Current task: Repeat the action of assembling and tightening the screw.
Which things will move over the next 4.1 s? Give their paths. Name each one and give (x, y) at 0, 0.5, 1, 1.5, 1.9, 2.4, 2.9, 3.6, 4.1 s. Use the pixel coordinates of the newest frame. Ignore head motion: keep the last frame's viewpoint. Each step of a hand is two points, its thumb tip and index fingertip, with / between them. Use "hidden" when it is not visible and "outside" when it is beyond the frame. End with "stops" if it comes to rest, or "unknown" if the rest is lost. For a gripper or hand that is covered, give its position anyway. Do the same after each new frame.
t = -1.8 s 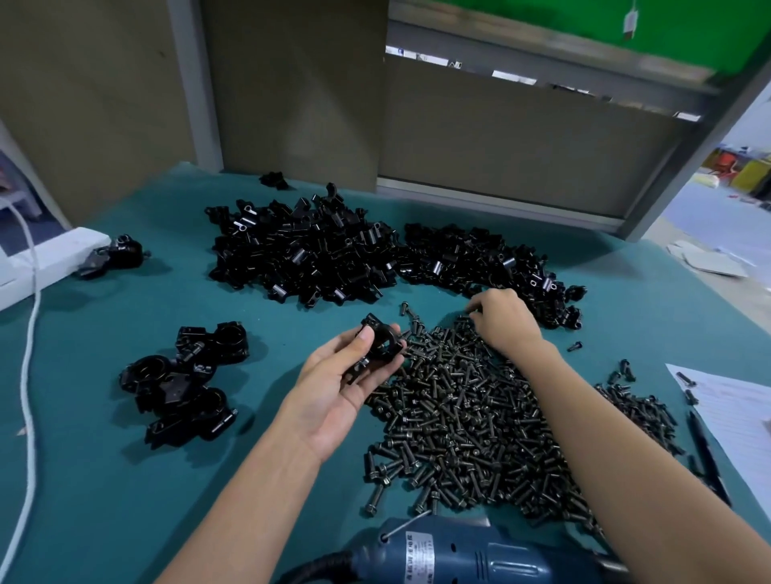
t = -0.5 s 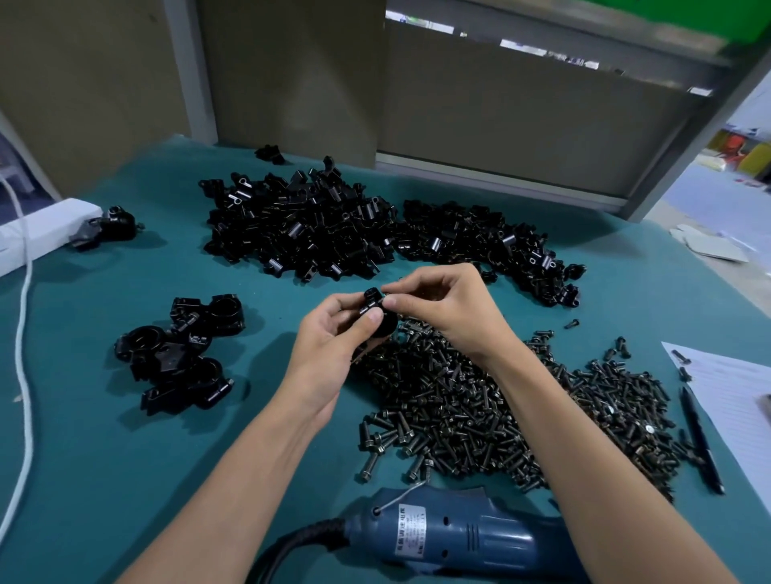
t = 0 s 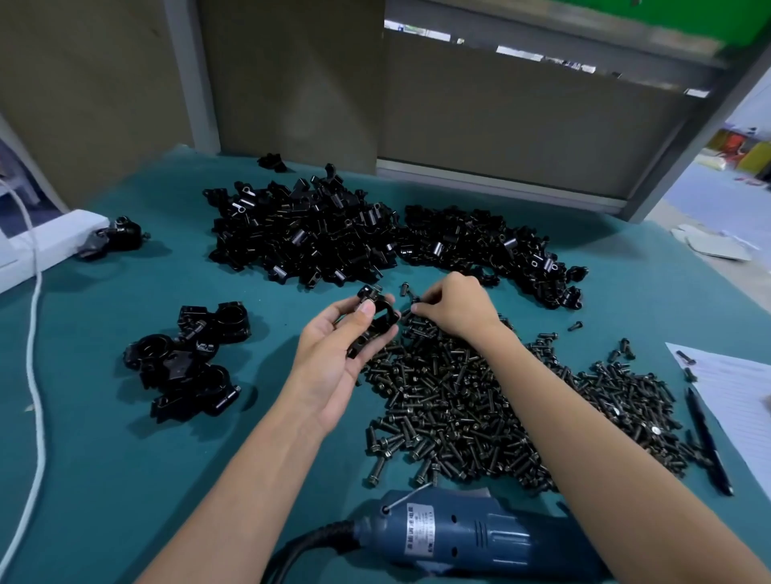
black metal ring clamp: (375, 318) (367, 316) (366, 314) (366, 321) (363, 318) (364, 309) (358, 316) (354, 313) (360, 317)
dark metal screw: (372, 293) (359, 291) (357, 289) (361, 296) (357, 291) (356, 282) (352, 291) (349, 285) (356, 290)
dark metal screw: hidden (386, 298) (386, 300) (387, 311) (384, 304) (384, 295) (398, 282) hidden hidden
left hand: (367, 304)/(374, 299) (357, 302)/(368, 300) (357, 302)/(368, 296) (359, 307)/(367, 304) (354, 305)/(366, 302) (352, 297)/(363, 298) (352, 301)/(360, 300) (348, 300)/(358, 298) (354, 302)/(364, 301)
right hand: (412, 306)/(421, 304) (384, 295)/(398, 291) (388, 298)/(400, 295) (388, 314)/(401, 310) (387, 307)/(396, 303) (393, 295)/(392, 289) (406, 290)/(395, 276) (393, 377)/(394, 376) (393, 358)/(395, 356)

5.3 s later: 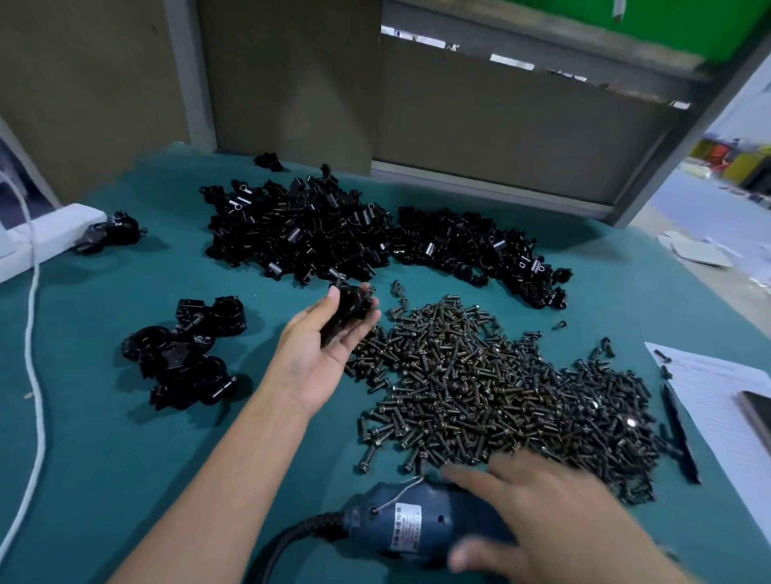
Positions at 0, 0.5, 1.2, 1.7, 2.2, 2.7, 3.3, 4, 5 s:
black metal ring clamp: (348, 308) (343, 309) (361, 319) (368, 328) (366, 323) (355, 314) (362, 323) (365, 322) (382, 336)
blue electric screwdriver: (470, 530) (515, 404) (572, 245) (561, 235) (561, 230) (564, 229) (564, 221) (563, 216) (596, 210)
left hand: (338, 292)/(352, 291) (370, 314)/(351, 284) (393, 339)/(391, 297) (395, 349)/(391, 305) (392, 341)/(387, 302) (379, 335)/(372, 292) (385, 350)/(383, 302) (388, 348)/(388, 306) (394, 356)/(403, 328)

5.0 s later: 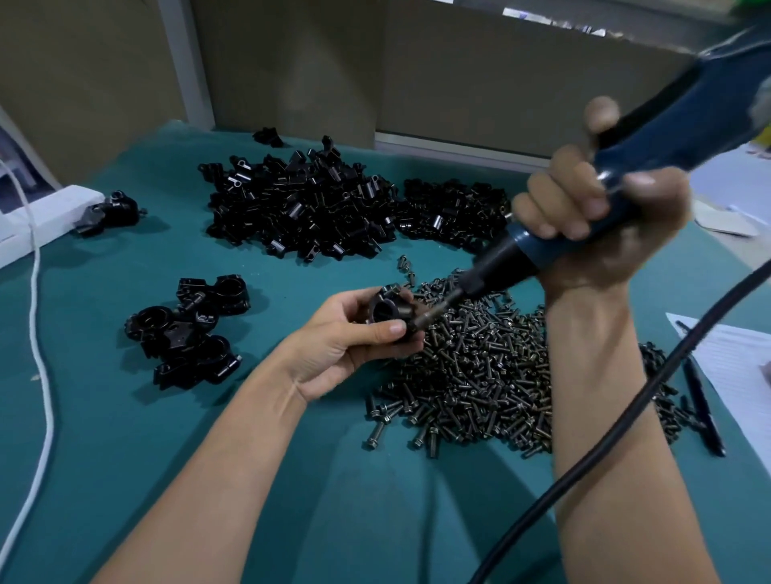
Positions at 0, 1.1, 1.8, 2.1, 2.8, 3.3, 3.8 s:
black metal ring clamp: (390, 313) (373, 306) (347, 286) (338, 281) (367, 297) (383, 307) (341, 280)
blue electric screwdriver: (626, 163) (457, 517) stops
left hand: (403, 334)/(412, 304) (389, 300)/(393, 281) (361, 278)/(362, 265) (348, 272)/(351, 262) (399, 315)/(388, 273) (414, 333)/(413, 281) (372, 293)/(360, 260)
right hand: (609, 168)/(573, 121) (419, 286)/(410, 267) (418, 298)/(407, 293) (448, 316)/(412, 314) (411, 297)/(413, 288) (408, 295)/(405, 285) (408, 383)/(395, 380)

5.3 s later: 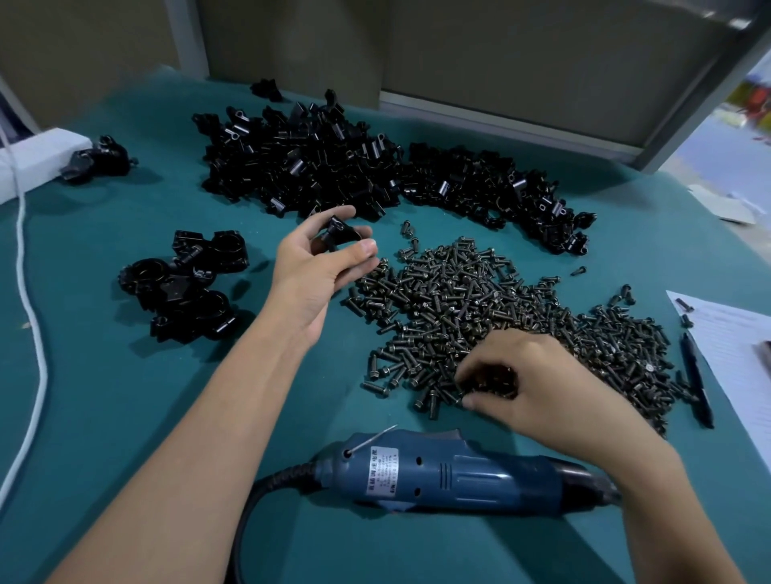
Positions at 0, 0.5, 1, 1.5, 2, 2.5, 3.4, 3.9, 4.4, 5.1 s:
black metal ring clamp: (337, 237) (347, 239) (377, 260) (356, 248) (347, 256) (376, 266) (373, 273) (366, 273) (363, 267) (362, 267)
blue electric screwdriver: (455, 478) (455, 478) (455, 478) (455, 478) (610, 354) (666, 167) (599, 144) (585, 138) (577, 152) (573, 151)
dark metal screw: hidden (455, 314) (386, 239) (363, 227) (349, 228) (384, 246) (373, 253) hidden hidden hidden
left hand: (372, 250)/(359, 217) (378, 255)/(368, 217) (415, 279)/(410, 236) (383, 249)/(362, 235) (366, 242)/(355, 240) (407, 262)/(400, 260) (407, 272)/(408, 266) (398, 280)/(399, 273) stops
right hand: (458, 399)/(452, 380) (450, 319)/(445, 314) (396, 237)/(386, 228) (427, 416)/(420, 384) (561, 344)/(605, 298) (652, 142)/(657, 154) (558, 114)/(566, 131) (548, 113)/(558, 123) (543, 124)/(555, 139) (535, 125)/(546, 140)

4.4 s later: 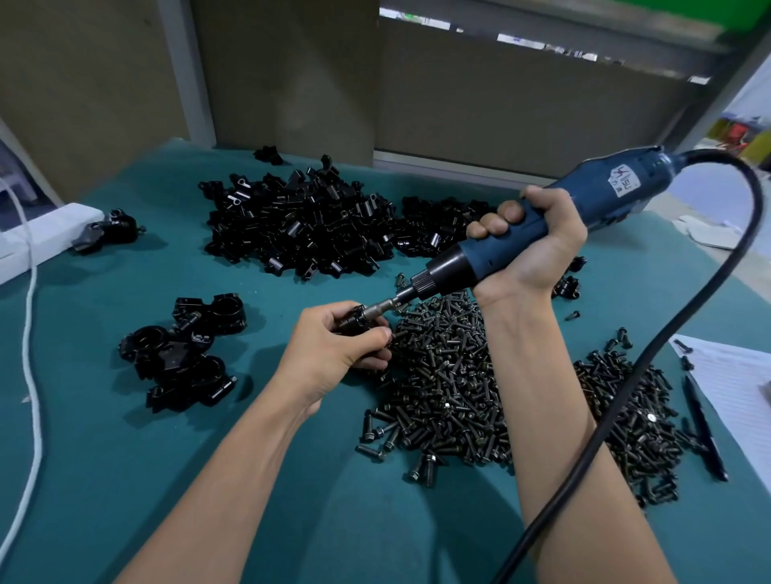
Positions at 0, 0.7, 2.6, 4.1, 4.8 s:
black metal ring clamp: (357, 325) (355, 325) (174, 344) stops
blue electric screwdriver: (548, 219) (545, 219) hidden (481, 525) (481, 525)
black metal clamp body: hidden hidden hidden (380, 299) (391, 311)
black metal clamp cap: hidden hidden hidden (469, 266) (412, 300)

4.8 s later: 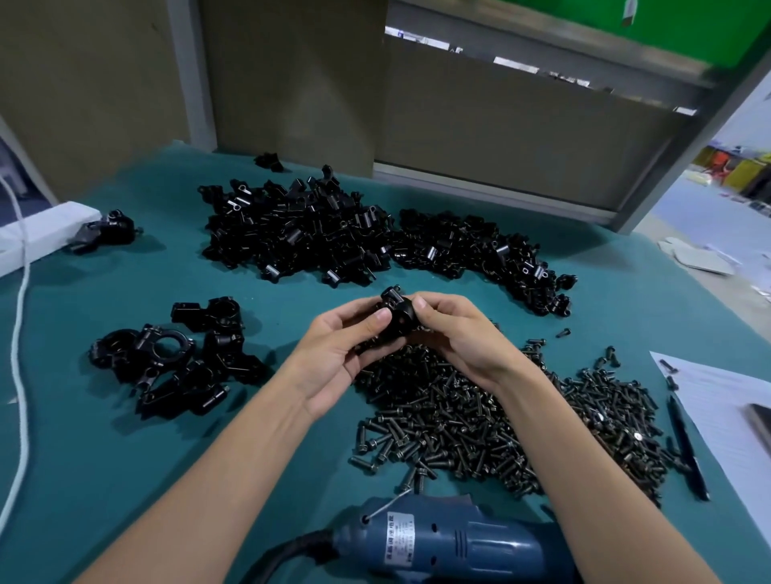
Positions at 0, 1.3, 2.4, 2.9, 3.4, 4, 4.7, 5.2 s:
black metal clamp body: (385, 321) (374, 322) (357, 308) (355, 305) (358, 306) (375, 320) (363, 317) (362, 314)
black metal clamp cap: (407, 311) (392, 314) (376, 300) (374, 298) (376, 299) (394, 311) (382, 306) (381, 304)
dark metal screw: hidden hidden hidden hidden hidden (397, 295) (374, 287) (372, 285)
left hand: (388, 314)/(395, 303) (377, 315)/(386, 301) (360, 300)/(358, 294) (358, 299)/(357, 295) (359, 298)/(356, 293) (385, 315)/(377, 302) (370, 306)/(368, 298) (368, 306)/(370, 300)
right hand: (409, 298)/(385, 311) (397, 307)/(384, 317) (489, 326)/(494, 316) (539, 318)/(513, 320) (514, 330)/(524, 337) (407, 296)/(399, 282) (464, 294)/(447, 275) (500, 328)/(501, 326)

